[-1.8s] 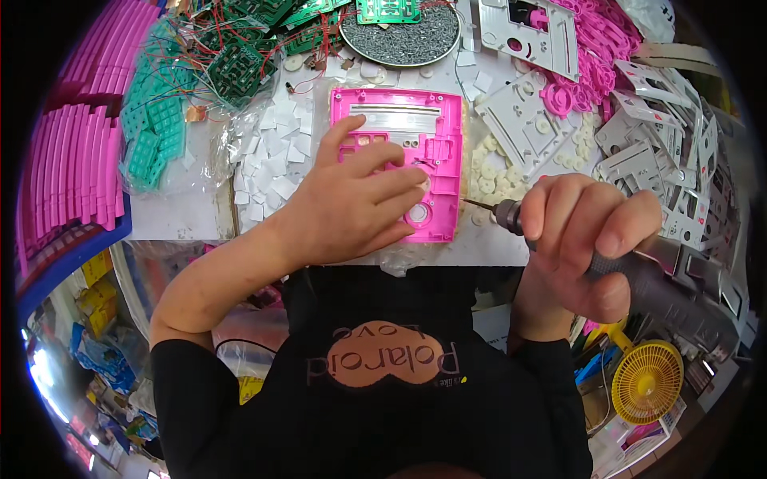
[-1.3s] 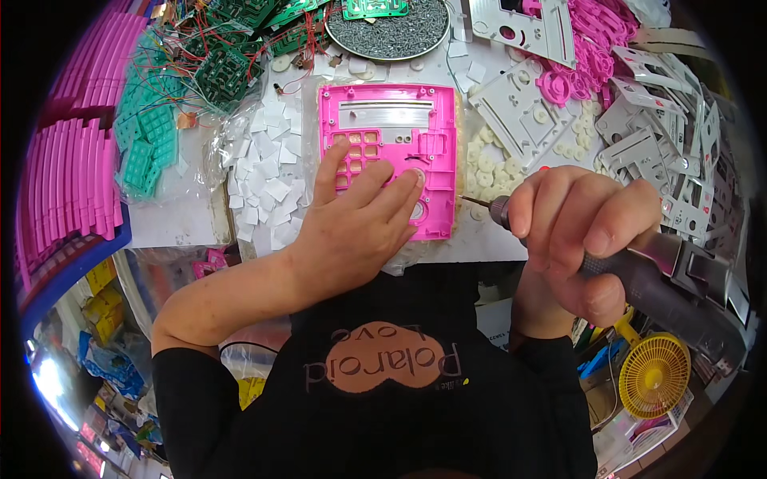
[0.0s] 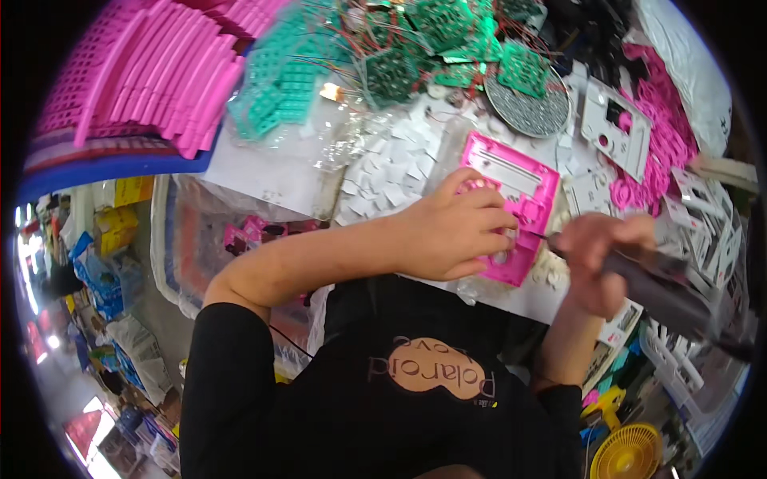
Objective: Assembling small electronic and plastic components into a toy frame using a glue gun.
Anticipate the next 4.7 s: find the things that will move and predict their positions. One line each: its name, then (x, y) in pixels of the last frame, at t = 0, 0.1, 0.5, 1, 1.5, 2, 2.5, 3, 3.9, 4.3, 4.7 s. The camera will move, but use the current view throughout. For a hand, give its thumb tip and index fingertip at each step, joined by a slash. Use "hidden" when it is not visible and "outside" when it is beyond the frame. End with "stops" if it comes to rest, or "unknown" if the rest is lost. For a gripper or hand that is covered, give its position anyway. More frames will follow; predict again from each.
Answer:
gray electric screwdriver: (647, 285) (682, 289) (695, 249) (701, 272) stops
teal rubber keypad: hidden hidden hidden (517, 261) (493, 202) (483, 194) (494, 198) (497, 205) stops
brown-backed circuit board with wires: hidden hidden hidden hidden hidden hidden hidden hidden (455, 25) (465, 18) (474, 29)
left hand: (478, 255)/(502, 240) (453, 215)/(473, 195) (298, 113)/(294, 98) (423, 239)/(455, 228) (438, 228)/(459, 213) (382, 83)/(354, 73) (377, 81)/(351, 58) (405, 78)/(409, 55) (408, 9)/(402, 8) outside (414, 38)/(423, 21)
right hand: (609, 290)/(616, 235) (670, 304)/(686, 236) (678, 218)/(695, 195) (468, 265)/(482, 227) (484, 200)/(492, 181) (439, 269)/(466, 194) (434, 278)/(463, 202) (434, 289)/(455, 212) (446, 276)/(461, 209) (442, 280)/(452, 216) (459, 264)/(488, 197)

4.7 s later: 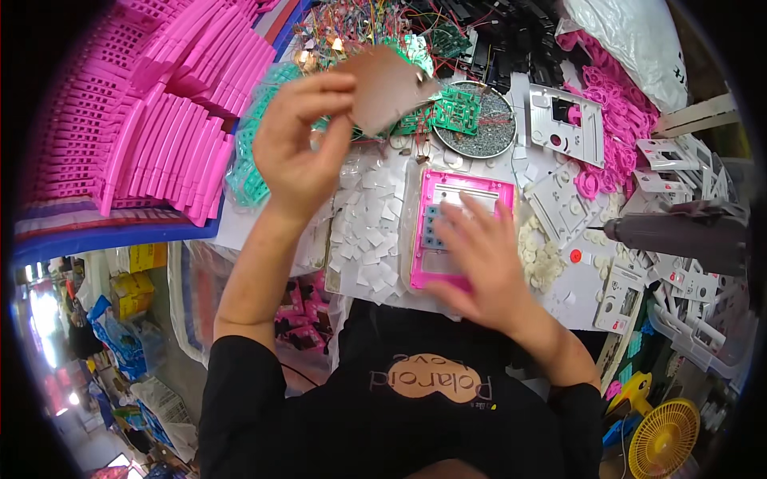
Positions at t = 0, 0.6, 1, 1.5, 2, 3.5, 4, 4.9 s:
brown-backed circuit board with wires: (386, 90) (415, 198) (381, 196) (372, 202) (373, 223) (448, 230) (450, 228) (454, 221)
left hand: (345, 111)/(344, 99) (392, 222)/(395, 195) (360, 212)/(374, 192) (353, 218)/(366, 193) (350, 223)/(356, 194) (424, 312)/(414, 242) (407, 281)/(410, 246) (424, 241)/(436, 229)
right hand: (433, 285)/(441, 221) (419, 221)/(414, 195) (467, 200)/(456, 193) (459, 191)/(454, 199) (410, 247)/(394, 229) (458, 231)/(460, 203) (458, 228)/(463, 198) (447, 274)/(453, 235)

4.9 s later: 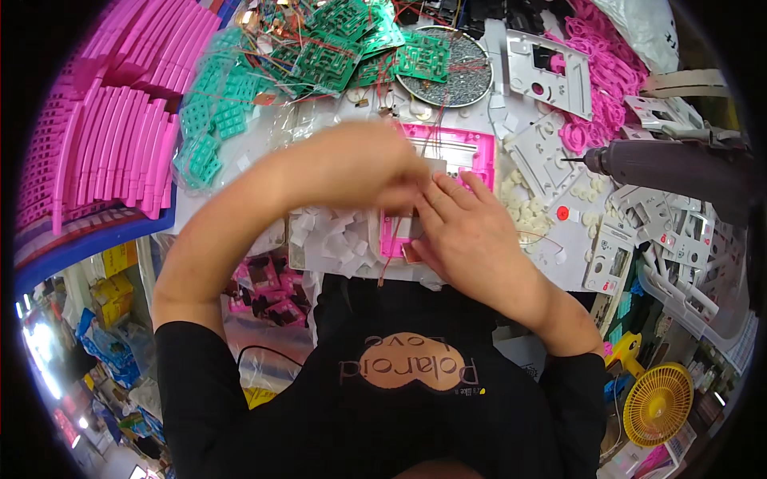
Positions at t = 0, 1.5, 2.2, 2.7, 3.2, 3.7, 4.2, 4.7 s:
gray electric screwdriver: (677, 168) (611, 253) (571, 177) (591, 211) (626, 226) (629, 248) (571, 234) (537, 277)
left hand: (393, 204)/(406, 190) (433, 221)/(432, 214) (416, 216)/(413, 211) (424, 204)/(423, 197) (447, 190)/(448, 180) (451, 195)/(452, 188) (454, 73)/(451, 72) (405, 174)/(395, 171)
right hand: (422, 240)/(426, 196) (543, 290)/(546, 209) (455, 167)/(480, 149) (504, 252)/(503, 174) (580, 250)/(575, 176) (581, 268)/(579, 191) (470, 248)/(482, 195) (407, 261)/(430, 236)

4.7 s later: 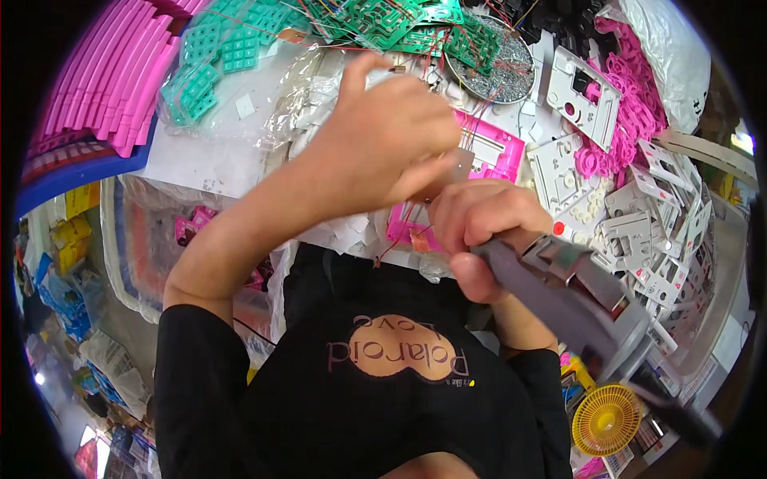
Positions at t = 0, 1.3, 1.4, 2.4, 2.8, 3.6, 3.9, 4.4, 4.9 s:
gray electric screwdriver: (551, 293) (614, 169) (628, 169) (696, 271) stops
left hand: (441, 158)/(433, 152) (411, 257)/(418, 224) (409, 262)/(419, 233) (424, 213)/(424, 203) (424, 214)/(426, 205) (422, 208)/(420, 206) (432, 208)/(430, 207) (428, 204)/(422, 193) (379, 214)/(370, 208)
right hand: (448, 259)/(481, 238) (511, 155)/(513, 106) (542, 154)/(540, 95) (444, 210)/(443, 200) (439, 212)/(442, 205) (443, 209)/(449, 193) (441, 218)/(449, 202) (453, 210)/(458, 204) (448, 209)/(451, 202)

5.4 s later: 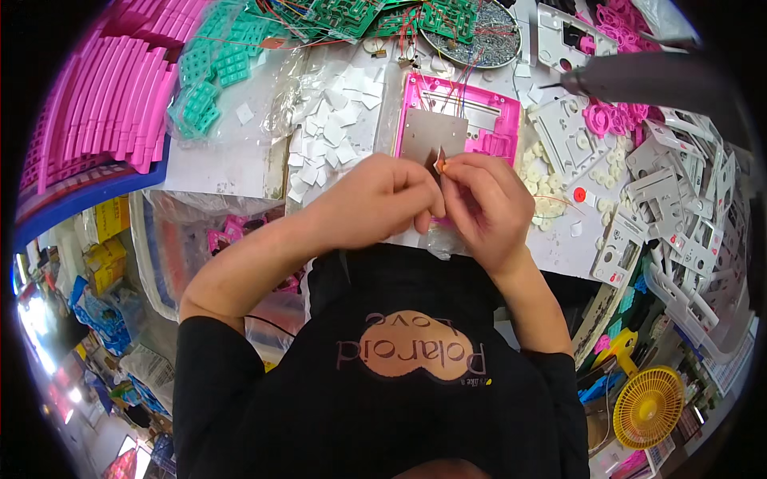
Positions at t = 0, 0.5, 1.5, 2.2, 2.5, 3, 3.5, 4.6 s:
left hand: (430, 187)/(435, 201) (436, 169)/(437, 181) (425, 177)/(440, 164) (370, 182)/(364, 169) (407, 126)/(399, 140) (421, 142)/(417, 138) (447, 196)/(454, 191) (412, 219)/(426, 208)
right hand: (447, 181)/(453, 170) (443, 196)/(447, 180) (436, 206)/(427, 190) (452, 224)/(418, 177) (461, 227)/(420, 190) (451, 221)/(424, 183) (476, 211)/(476, 190) (492, 223)/(497, 216)

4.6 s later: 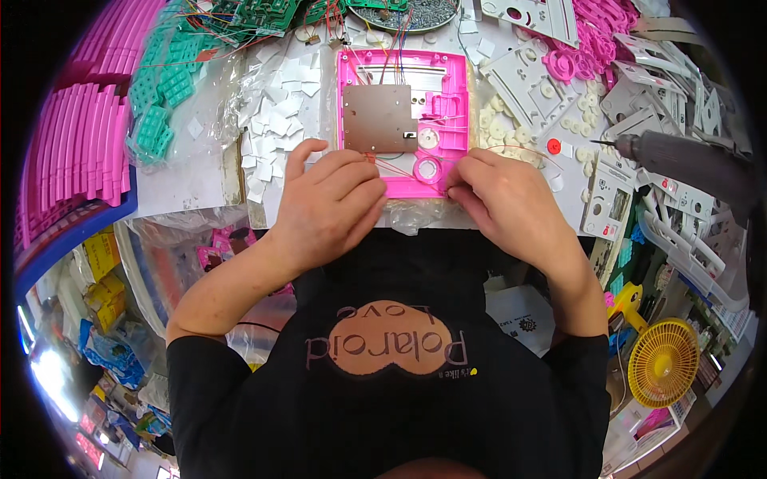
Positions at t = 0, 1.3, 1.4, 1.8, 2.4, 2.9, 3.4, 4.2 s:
left hand: (373, 200)/(383, 185) (415, 237)/(442, 199) (415, 236)/(442, 199) (412, 230)/(442, 189) (383, 91)/(382, 74) (320, 40)/(318, 39) (371, 60)/(368, 52) (394, 70)/(388, 63)
right hand: (458, 189)/(462, 180) (460, 202)/(463, 193) (460, 198)/(464, 191) (450, 148)/(457, 147) (412, 78)/(420, 87) (408, 154)/(394, 125) (422, 57)/(418, 43) (426, 126)/(433, 126)

